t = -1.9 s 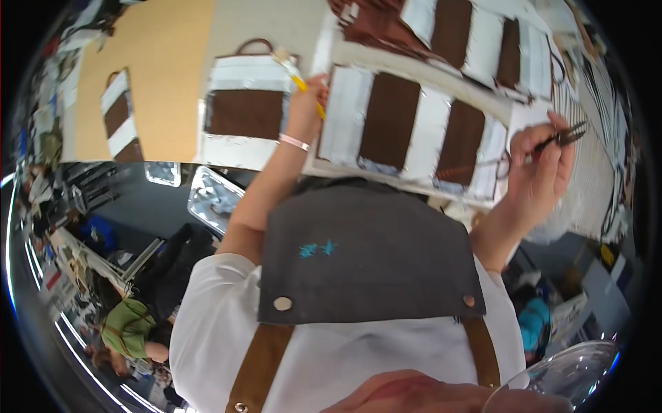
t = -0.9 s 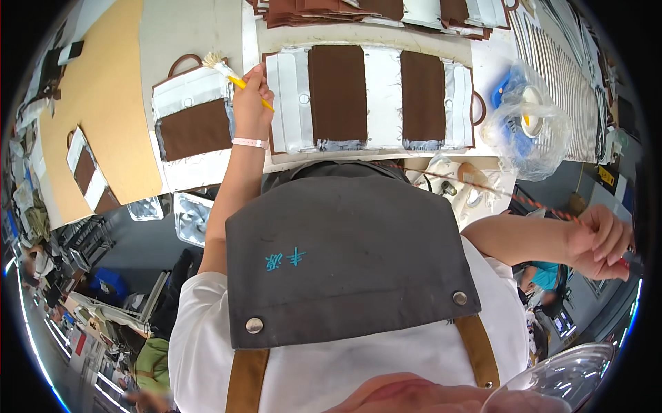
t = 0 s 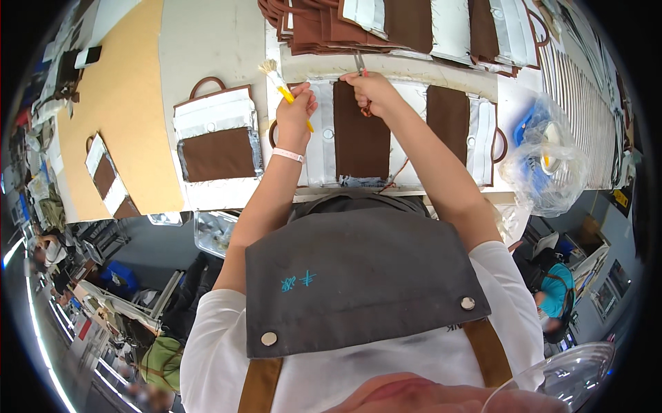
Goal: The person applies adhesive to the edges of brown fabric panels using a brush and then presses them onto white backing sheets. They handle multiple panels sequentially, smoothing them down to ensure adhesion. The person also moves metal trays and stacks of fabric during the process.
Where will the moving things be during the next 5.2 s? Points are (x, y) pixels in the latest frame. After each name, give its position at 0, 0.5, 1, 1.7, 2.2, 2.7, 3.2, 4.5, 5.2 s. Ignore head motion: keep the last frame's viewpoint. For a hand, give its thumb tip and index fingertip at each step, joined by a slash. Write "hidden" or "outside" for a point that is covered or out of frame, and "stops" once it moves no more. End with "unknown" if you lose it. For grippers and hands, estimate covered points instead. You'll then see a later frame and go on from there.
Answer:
yellow-handled glue brush: (287, 94) (290, 83) (293, 78) (288, 95) (294, 100) (305, 101) (307, 94) stops
red thread snips on a cord: (363, 75) (333, 73) (331, 78) (340, 82) (331, 77) (340, 86) (341, 88) (338, 81) (338, 79)
left hand: (307, 92)/(307, 85) (309, 87)/(308, 81) (310, 84)/(310, 82) (306, 87)/(307, 85) (311, 90)/(314, 91) (323, 90)/(328, 89) (327, 89)/(328, 88) (322, 88)/(322, 88) (322, 88)/(322, 88)
right hand: (346, 78)/(344, 81) (325, 82)/(328, 84) (325, 83)/(330, 87) (336, 88)/(349, 84) (328, 82)/(332, 85) (327, 89)/(323, 92) (336, 96)/(329, 96) (337, 87)/(345, 79) (335, 86)/(345, 79)

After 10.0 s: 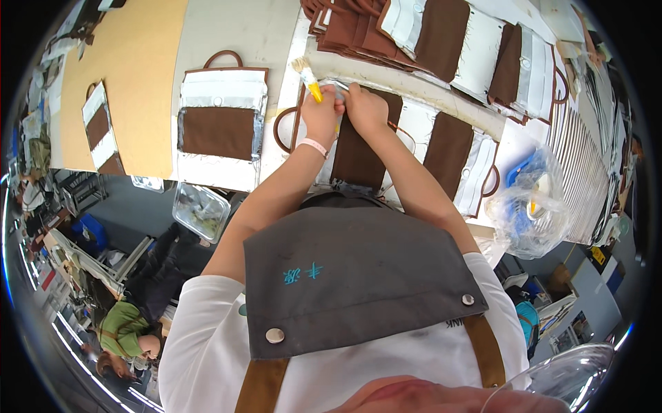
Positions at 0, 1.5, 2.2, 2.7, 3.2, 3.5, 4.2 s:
yellow-handled glue brush: (314, 90) (307, 79) stops

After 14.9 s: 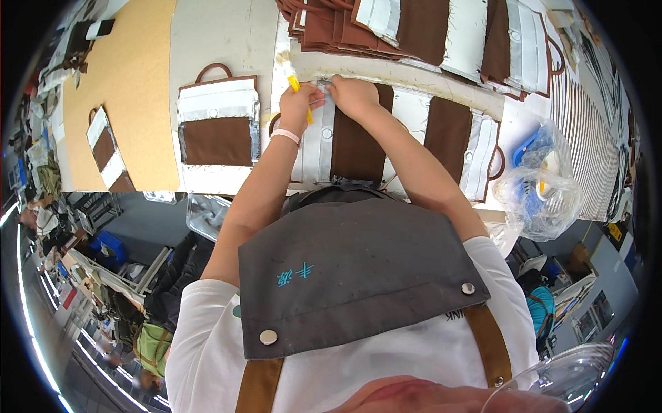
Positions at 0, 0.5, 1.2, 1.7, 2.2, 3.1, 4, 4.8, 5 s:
red thread snips on a cord: (330, 82) (334, 82) (326, 84) (327, 76) (319, 74) (321, 75) (336, 66) (338, 62) (337, 72)
right hand: (330, 89)/(339, 89) (332, 90)/(344, 90) (324, 90)/(336, 91) (325, 81)/(328, 73) (321, 77)/(322, 75) (321, 83)/(323, 78) (332, 69)/(336, 67) (334, 68)/(339, 68) (330, 75)/(333, 77)

